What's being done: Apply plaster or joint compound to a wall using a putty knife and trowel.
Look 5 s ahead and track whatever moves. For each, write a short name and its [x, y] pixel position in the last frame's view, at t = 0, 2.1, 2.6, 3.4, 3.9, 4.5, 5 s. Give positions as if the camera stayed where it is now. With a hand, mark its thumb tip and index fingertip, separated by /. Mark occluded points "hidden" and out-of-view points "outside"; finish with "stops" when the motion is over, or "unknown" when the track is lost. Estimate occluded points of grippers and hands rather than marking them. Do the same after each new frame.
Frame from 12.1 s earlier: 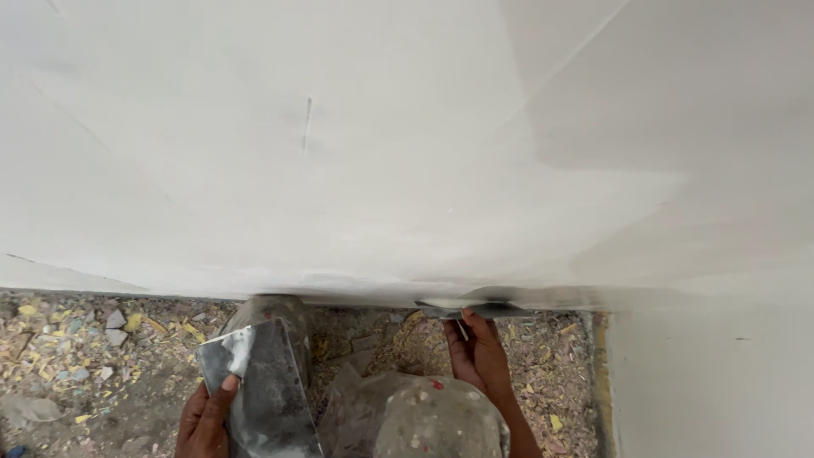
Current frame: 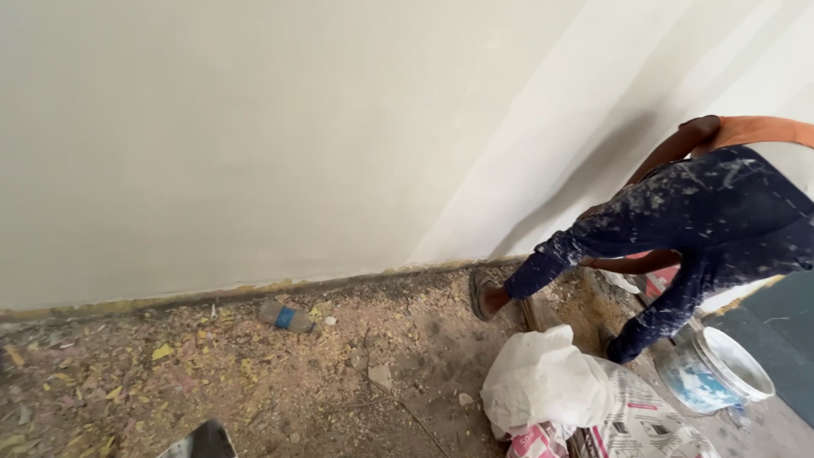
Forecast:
small rectangular steel putty blade: hidden [297, 401] outside outside outside [142, 379] [136, 363]

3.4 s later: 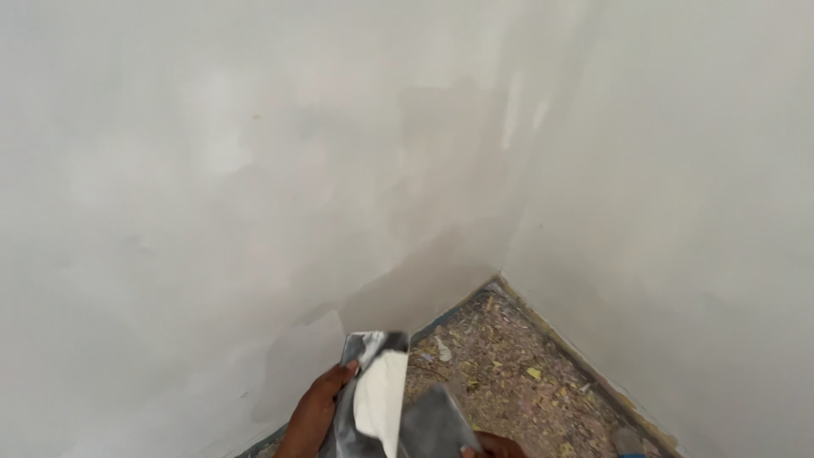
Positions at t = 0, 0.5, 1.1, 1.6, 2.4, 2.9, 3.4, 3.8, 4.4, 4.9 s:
large rectangular steel putty blade: [369, 401] [345, 404] outside outside [302, 427] [342, 369] [369, 434] [382, 449] [361, 381] [377, 402]
small rectangular steel putty blade: [436, 426] [469, 388] [511, 305] [518, 294] [478, 321] [400, 437] [432, 387] [477, 443] [507, 433] [412, 396]
left hand: [350, 367]/[370, 372] [313, 364]/[330, 366] outside unknown
right hand: [464, 442]/[453, 435] [493, 384]/[485, 373] [516, 321]/[522, 300] [516, 308]/[530, 285] [472, 352]/[482, 321] outside/[417, 431] [430, 408]/[438, 385] [431, 445]/[456, 410] outside/[489, 440] [409, 423]/[413, 394]

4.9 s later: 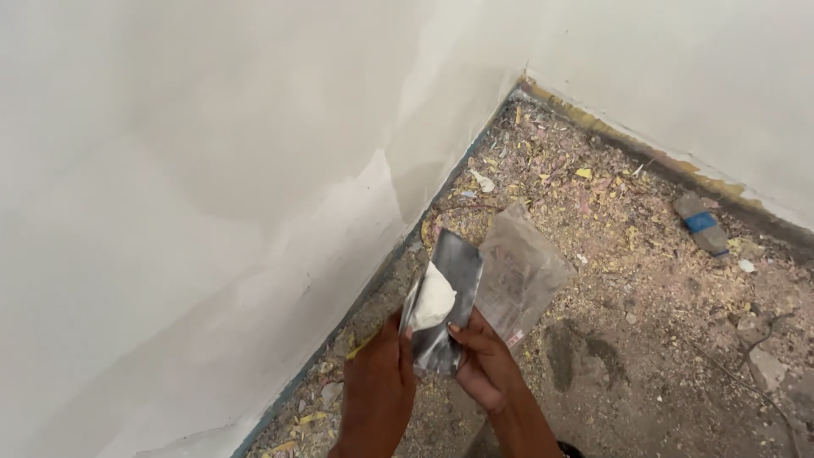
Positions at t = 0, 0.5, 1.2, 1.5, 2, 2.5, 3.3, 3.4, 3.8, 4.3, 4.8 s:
large rectangular steel putty blade: [410, 318] [340, 387] [322, 402] [337, 398] [355, 390] [360, 378] [321, 365] [296, 360] [288, 363] [284, 363] [299, 361]
small rectangular steel putty blade: [444, 300] [447, 248] [412, 231] [407, 226] [399, 160] [411, 62] [383, 352] [373, 305] [419, 215] [395, 168] [381, 91]
left hand: [405, 327]/[403, 308] [306, 349]/[313, 343] [269, 370]/[290, 360] [281, 358]/[293, 365] [302, 348]/[320, 350] [306, 321]/[317, 324] [273, 324]/[297, 320] [251, 326]/[278, 323] [237, 341]/[253, 327] [233, 347]/[249, 331] [252, 341]/[265, 326]
right hand: [450, 328]/[444, 299] [454, 271]/[451, 250] [416, 246]/[418, 238] [408, 239]/[410, 225] [390, 181]/[403, 163] [409, 87]/[421, 71] [380, 355]/[369, 343] [396, 309]/[387, 292] [418, 230]/[422, 212] [384, 183]/[396, 163] [364, 118]/[388, 89]

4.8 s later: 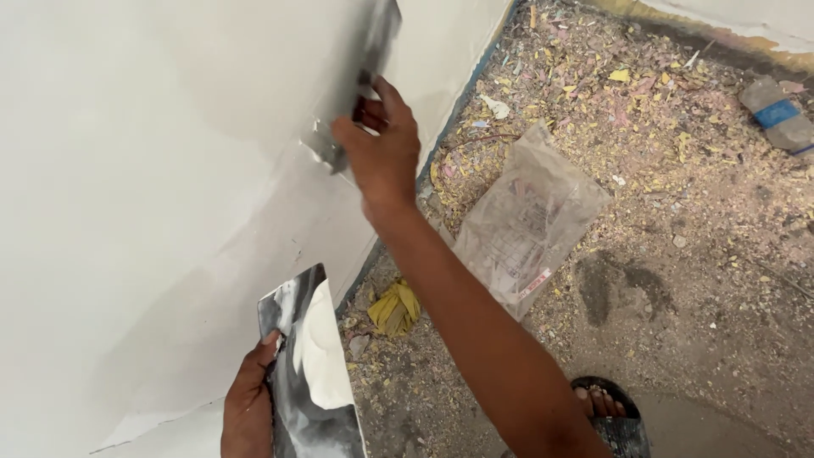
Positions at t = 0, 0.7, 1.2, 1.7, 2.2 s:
large rectangular steel putty blade: [312, 369] [316, 372] [290, 325] [353, 312] [382, 399]
small rectangular steel putty blade: [359, 83] [349, 360] [476, 228] [435, 318] [482, 226]
left hand: [263, 352]/[279, 334] [272, 326]/[297, 316] [243, 341]/[246, 313] [341, 337]/[351, 318] [377, 359]/[379, 375]
right hand: [338, 121]/[372, 76] [386, 323]/[371, 283] [464, 284]/[471, 250] [448, 335]/[441, 302] [487, 252]/[485, 221]

